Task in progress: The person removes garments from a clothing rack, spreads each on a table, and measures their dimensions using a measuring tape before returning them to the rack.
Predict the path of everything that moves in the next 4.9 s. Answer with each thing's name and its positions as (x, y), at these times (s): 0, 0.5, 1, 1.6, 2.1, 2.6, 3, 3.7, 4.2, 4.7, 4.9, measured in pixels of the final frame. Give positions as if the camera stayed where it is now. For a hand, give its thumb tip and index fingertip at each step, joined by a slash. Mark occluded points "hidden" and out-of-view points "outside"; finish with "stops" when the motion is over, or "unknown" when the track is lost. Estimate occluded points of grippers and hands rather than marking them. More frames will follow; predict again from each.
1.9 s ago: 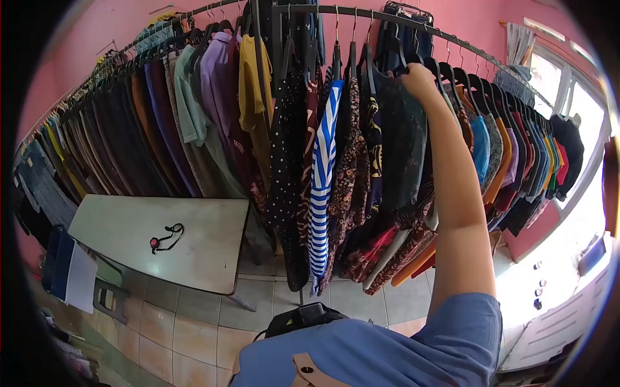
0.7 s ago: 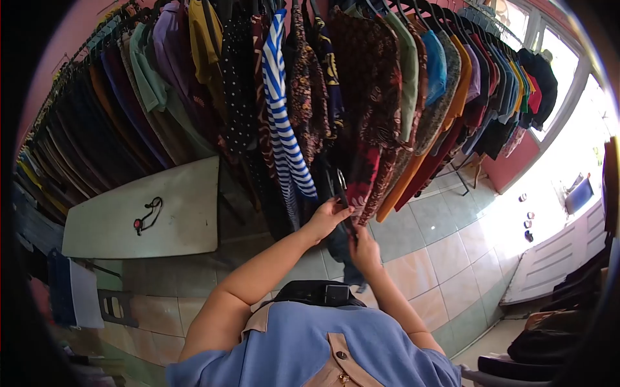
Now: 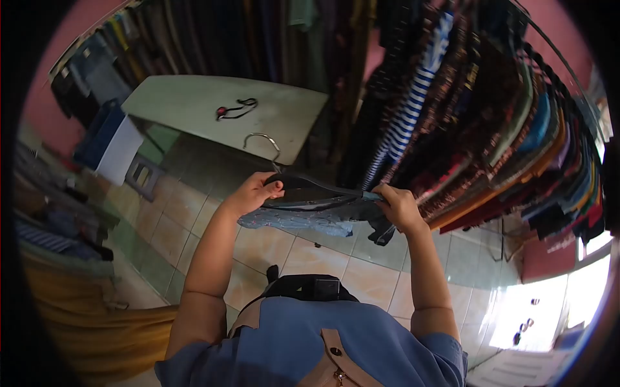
teal floral dress on a black hanger: (310, 215) (189, 191) (159, 142) (157, 123) (177, 132) (181, 150) (179, 146) stops
black and pink tape measure with a strap: (222, 111) (222, 111) (222, 111) (222, 111) (222, 111) (222, 111) (222, 111) (222, 111) (220, 173) (170, 141) (159, 138)
left hand: (281, 183)/(280, 192) (126, 191)/(124, 184) (96, 143)/(98, 139) (99, 115)/(100, 113) (138, 101)/(137, 92) (158, 112)/(160, 103) (156, 109)/(158, 98) (148, 108)/(150, 97) (137, 119)/(140, 108) (130, 113)/(133, 112) (135, 120)/(140, 121)
right hand: (371, 203)/(372, 185) (173, 137)/(174, 127) (178, 80)/(181, 76) (179, 77)/(182, 75) (190, 91)/(196, 87) (197, 121)/(208, 114) (210, 128)/(218, 125) (204, 127)/(212, 117) (207, 165)/(216, 158) (161, 132)/(171, 129) (141, 127)/(146, 120)

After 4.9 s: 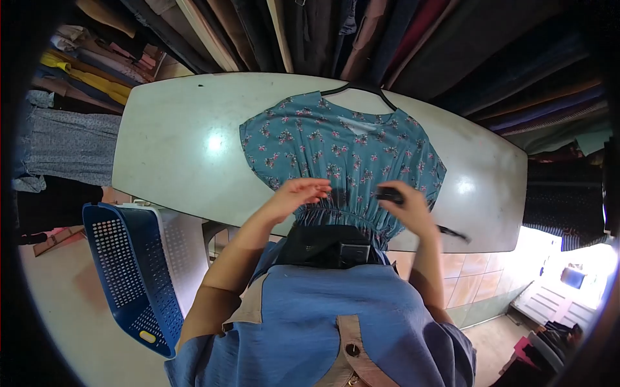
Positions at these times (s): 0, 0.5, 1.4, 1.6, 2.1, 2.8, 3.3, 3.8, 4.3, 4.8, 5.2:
teal floral dress on a black hanger: (346, 169) (346, 169) (346, 169) (346, 169) (346, 169) (346, 169) (346, 169) (346, 169) (351, 180) (338, 189) (347, 185)
black and pink tape measure with a strap: (389, 195) (341, 189) (347, 182) (378, 185) (442, 210) (447, 212) (447, 212) (448, 213) (455, 192) (407, 190) (423, 160)
left hand: (315, 184)/(325, 181) (278, 179)/(279, 177) (261, 181)/(260, 174) (260, 183)/(260, 174) unknown
right hand: (387, 205)/(386, 187) (341, 197)/(340, 184) (349, 188)/(348, 176) (378, 192)/(377, 180) (438, 217)/(440, 206) (440, 217)/(441, 206) (441, 219)/(443, 207) (440, 218)/(442, 207) (444, 194)/(452, 184) (400, 193)/(405, 181) (415, 165)/(421, 154)

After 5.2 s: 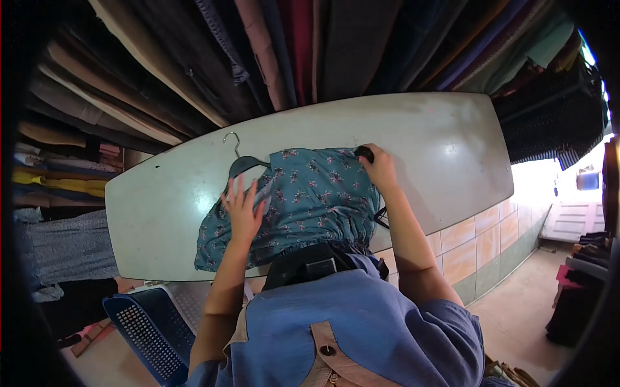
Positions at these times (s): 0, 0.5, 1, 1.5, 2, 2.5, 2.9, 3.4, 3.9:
black and pink tape measure with a strap: (364, 154) (313, 170) (351, 145) (363, 144) (367, 143) (368, 143) (428, 165) (415, 267) (384, 259)
left hand: (262, 202)/(255, 182) (298, 166)/(301, 166) (268, 156)/(265, 156) (267, 157)/(255, 143) (268, 157)/(255, 143) (268, 157)/(255, 142) (228, 194)/(213, 187) (219, 201)/(214, 204) (205, 214)/(202, 209)
right hand: (360, 162)/(362, 148) (316, 176)/(312, 164) (352, 151)/(348, 141) (365, 150)/(360, 140) (368, 150)/(364, 139) (369, 150)/(364, 139) (424, 169)/(426, 158) (413, 256)/(410, 252) (388, 246)/(382, 247)

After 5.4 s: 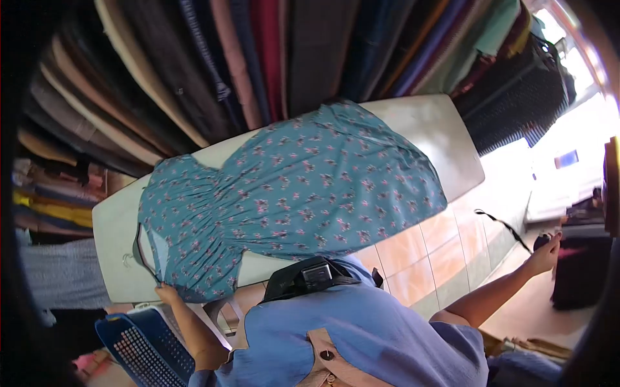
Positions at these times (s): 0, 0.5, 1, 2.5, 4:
teal floral dress on a black hanger: (286, 193) (316, 187) (335, 191) (326, 176) (293, 189)
black and pink tape measure with a strap: (542, 243) (451, 233) (448, 230) (454, 197) (227, 237)
left hand: (161, 280)/(158, 284) (227, 180)/(225, 174) (334, 110)/(324, 110) (410, 155)/(411, 153) (166, 258)/(165, 258)
right hand: (558, 233)/(553, 233) (454, 220)/(456, 213) (445, 222)/(443, 225) (451, 186)/(449, 177) (228, 244)/(224, 233)

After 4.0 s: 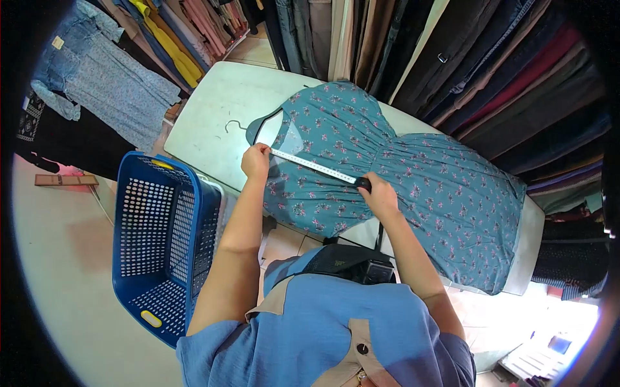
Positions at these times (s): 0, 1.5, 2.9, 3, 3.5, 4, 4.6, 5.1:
black and pink tape measure with a strap: (363, 184) (394, 198) (461, 231) (466, 233) (500, 250) (522, 260) (519, 261) (528, 261)
left hand: (269, 150)/(267, 149) (291, 178)/(293, 161) (312, 187)/(311, 169) (315, 188)/(316, 170) (320, 187)/(323, 172) (326, 184)/(324, 173) unknown
right hand: (362, 190)/(367, 179) (392, 203)/(396, 192) (458, 236)/(461, 225) (463, 239)/(466, 229) (493, 254)/(496, 245) (512, 264)/(514, 257) (517, 265)/(519, 258) (517, 266)/(519, 258)

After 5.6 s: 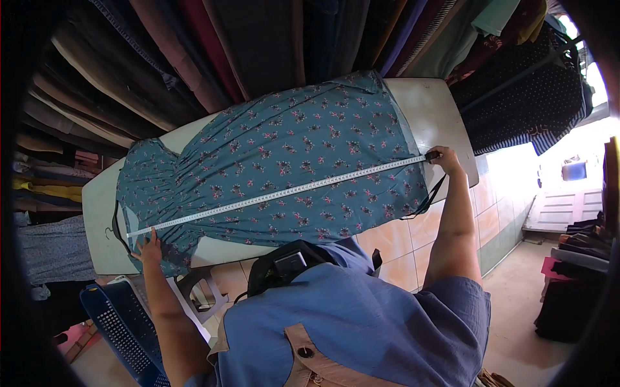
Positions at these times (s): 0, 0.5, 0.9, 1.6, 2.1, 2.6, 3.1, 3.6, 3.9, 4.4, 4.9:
teal floral dress on a black hanger: (271, 175) (271, 175) (271, 175) (214, 198) (212, 192) (201, 200) (283, 254) (477, 326) (534, 281) (559, 249) (570, 189)
black and pink tape measure with a strap: (432, 156) (424, 157) (411, 151) (423, 119) (376, 149) (368, 152) stops
left hand: (158, 240)/(153, 228) (175, 232)/(166, 219) (249, 233)/(253, 222) (171, 262)/(168, 258) (132, 252)/(127, 255) (126, 245)/(125, 248) (169, 230)/(167, 221) (506, 271)/(516, 267) (534, 228)/(548, 216) (544, 177)/(548, 170) (554, 173)/(555, 166)
right hand: (433, 164)/(429, 153) (426, 164)/(422, 153) (414, 156)/(410, 144) (419, 117)/(429, 113) (369, 161)/(387, 138) (286, 239)/(283, 240) (388, 315)/(390, 312) (505, 331)/(508, 323) (559, 317)/(560, 313) (575, 275)/(575, 273) (579, 197)/(577, 195)

